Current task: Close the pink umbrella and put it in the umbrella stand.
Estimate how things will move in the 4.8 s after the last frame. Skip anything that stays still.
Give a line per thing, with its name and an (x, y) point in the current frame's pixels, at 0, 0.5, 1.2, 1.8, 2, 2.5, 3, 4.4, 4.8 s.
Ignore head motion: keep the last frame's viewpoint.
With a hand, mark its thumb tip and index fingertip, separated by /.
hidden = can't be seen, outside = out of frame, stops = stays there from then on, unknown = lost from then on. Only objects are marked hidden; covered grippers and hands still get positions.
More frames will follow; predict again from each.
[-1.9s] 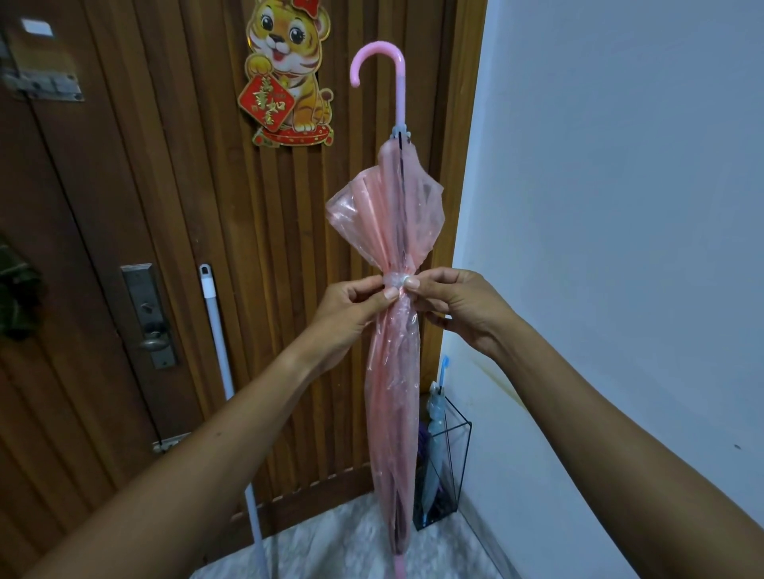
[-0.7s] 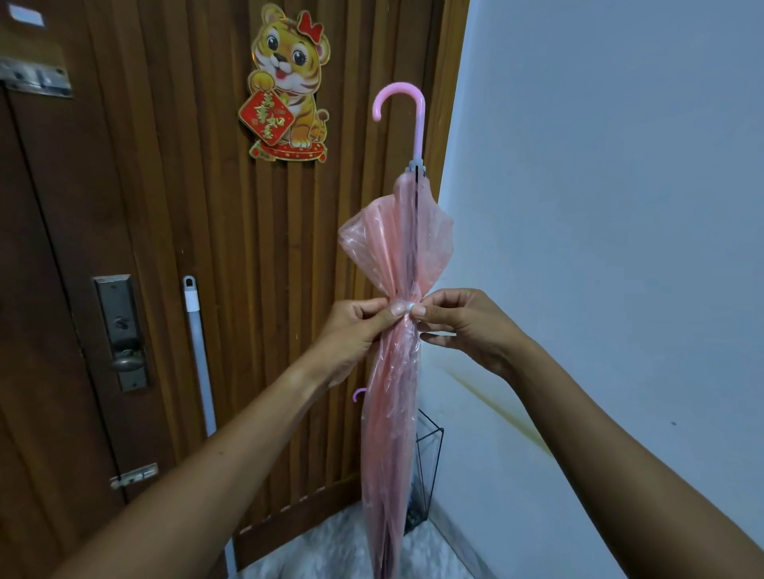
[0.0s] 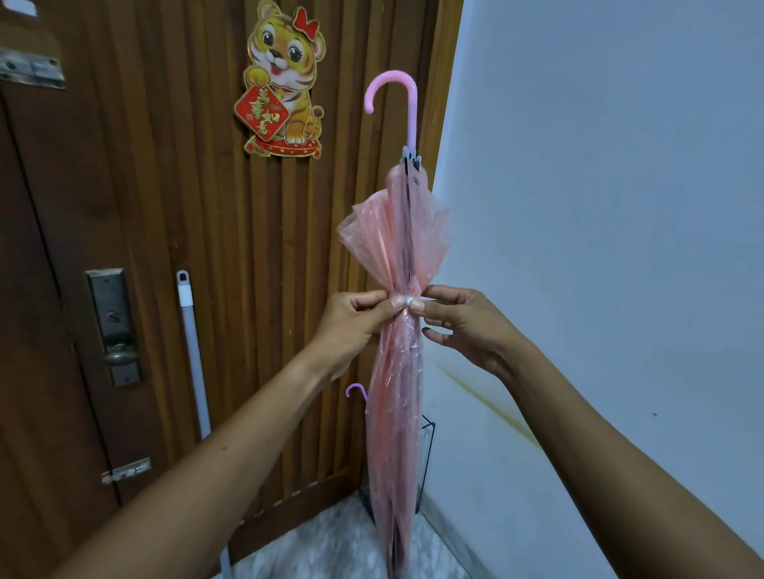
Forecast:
pink umbrella: (402, 328) (406, 329) (370, 328) (353, 329) (352, 329) (346, 336) (391, 317) (396, 403) (395, 414)
left hand: (401, 301)/(409, 302) (407, 303)/(416, 303) (367, 307)/(374, 306) (351, 310)/(355, 305) (348, 312)/(352, 310) (347, 316)/(351, 324) (396, 288)/(398, 288) (394, 395)/(398, 399) (391, 408)/(396, 403)
right hand: (409, 307)/(408, 302) (413, 310)/(411, 303) (375, 305)/(372, 303) (360, 312)/(353, 311) (358, 311)/(351, 305) (358, 327)/(355, 318) (400, 297)/(399, 305) (400, 412)/(401, 405) (399, 420)/(402, 415)

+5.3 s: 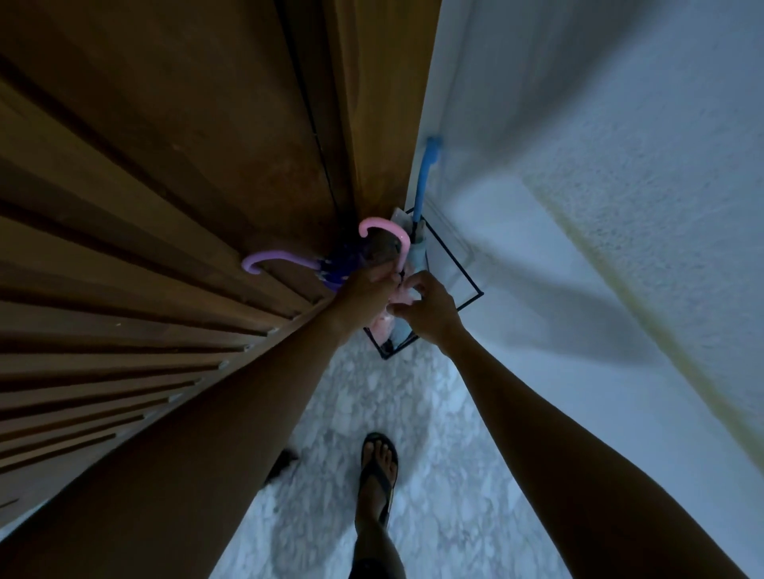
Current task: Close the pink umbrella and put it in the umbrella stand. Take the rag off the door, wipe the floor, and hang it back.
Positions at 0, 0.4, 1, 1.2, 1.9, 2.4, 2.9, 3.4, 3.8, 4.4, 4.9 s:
pink umbrella: (386, 313) (382, 312) (378, 264) stops
left hand: (397, 279)/(406, 261) (393, 274)/(401, 257) (366, 278)/(372, 260) (336, 316)/(339, 297) unknown
right hand: (388, 309)/(403, 289) (391, 297)/(408, 286) (391, 293)/(404, 265) (380, 328)/(397, 294) unknown

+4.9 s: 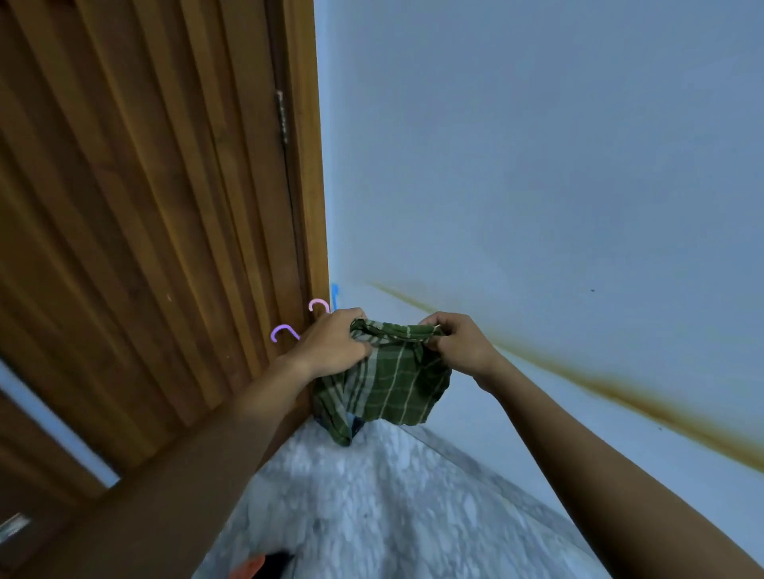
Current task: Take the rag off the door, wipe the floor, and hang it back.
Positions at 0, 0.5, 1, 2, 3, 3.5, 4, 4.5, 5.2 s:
green plaid rag: (384, 376) (387, 408) (381, 479) (391, 477) (384, 457) (379, 459) (346, 486) (321, 476) (307, 471)
left hand: (374, 344)/(371, 325) (374, 406)/(368, 409) (377, 471)/(373, 471) (384, 471)/(386, 470) (380, 459)/(365, 437) (373, 467)/(359, 444) (337, 492)/(326, 464) (314, 483)/(298, 460) (303, 481)/(283, 461)
right hand: (434, 340)/(420, 339) (413, 406)/(401, 403) (400, 457)/(392, 459) (393, 440)/(396, 444) (371, 445)/(375, 426) (367, 449)/(367, 431) (339, 476)/(340, 455) (313, 472)/(312, 447) (297, 470)/(293, 446)

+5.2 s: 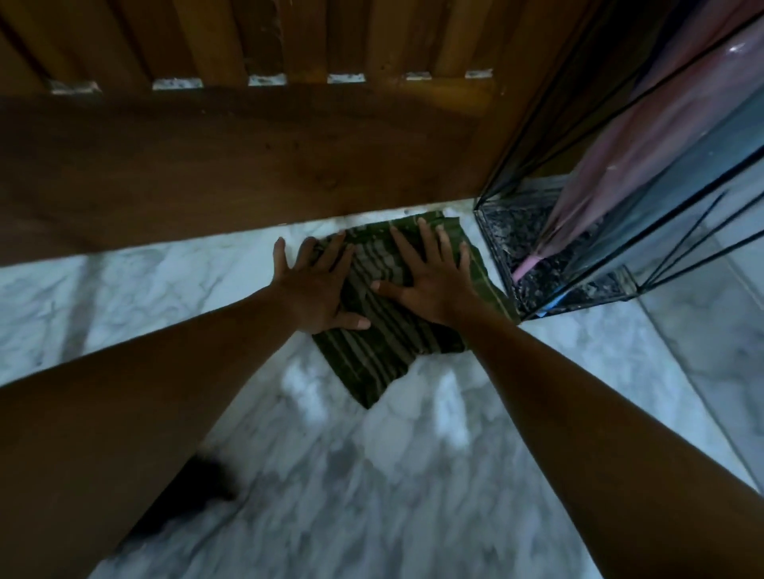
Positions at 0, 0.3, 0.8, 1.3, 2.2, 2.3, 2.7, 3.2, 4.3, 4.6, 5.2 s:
green plaid rag: (392, 304) (400, 375) (494, 451) (586, 415) (630, 560) (619, 571) (508, 515) (409, 396) (388, 356) (399, 429) hidden
left hand: (371, 318)/(353, 241) (372, 398)/(367, 299) (461, 470)/(485, 353) (576, 432)/(562, 340) (593, 574)/(619, 455) outside/(600, 457) (444, 532)/(480, 405) (366, 425)/(379, 311) (347, 367)/(331, 332) (373, 384)/(385, 386) unknown
right hand: (373, 283)/(395, 227) (377, 356)/(402, 284) (487, 434)/(506, 357) (579, 386)/(601, 331) (625, 522)/(679, 469) (606, 530)/(662, 475) (484, 486)/(539, 416) (390, 372)/(433, 307) (364, 339)/(389, 281) (409, 403)/(418, 374) unknown

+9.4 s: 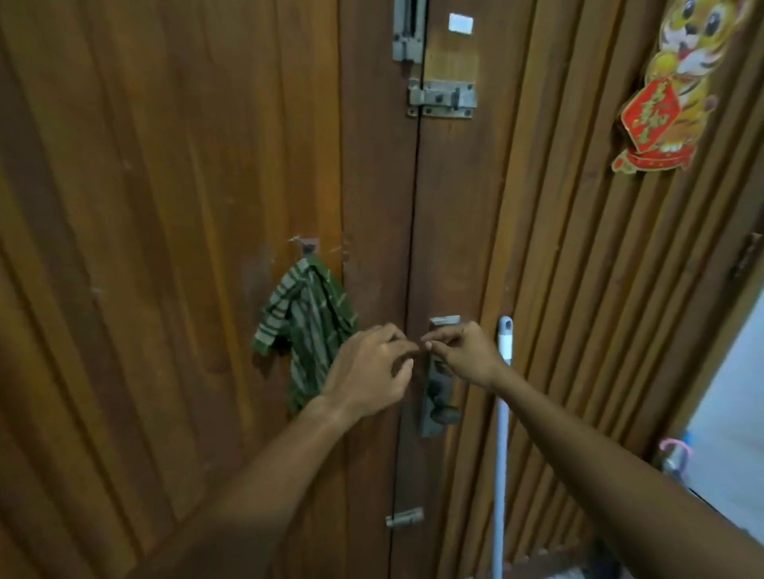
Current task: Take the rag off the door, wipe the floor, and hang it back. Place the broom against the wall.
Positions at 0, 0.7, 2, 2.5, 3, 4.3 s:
broom with gray handle and orange head: (500, 478) (529, 466) outside hidden hidden outside
left hand: (413, 357)/(415, 345) (511, 411)/(506, 416) outside unknown
right hand: (426, 346)/(421, 345) (509, 388)/(504, 384) outside unknown

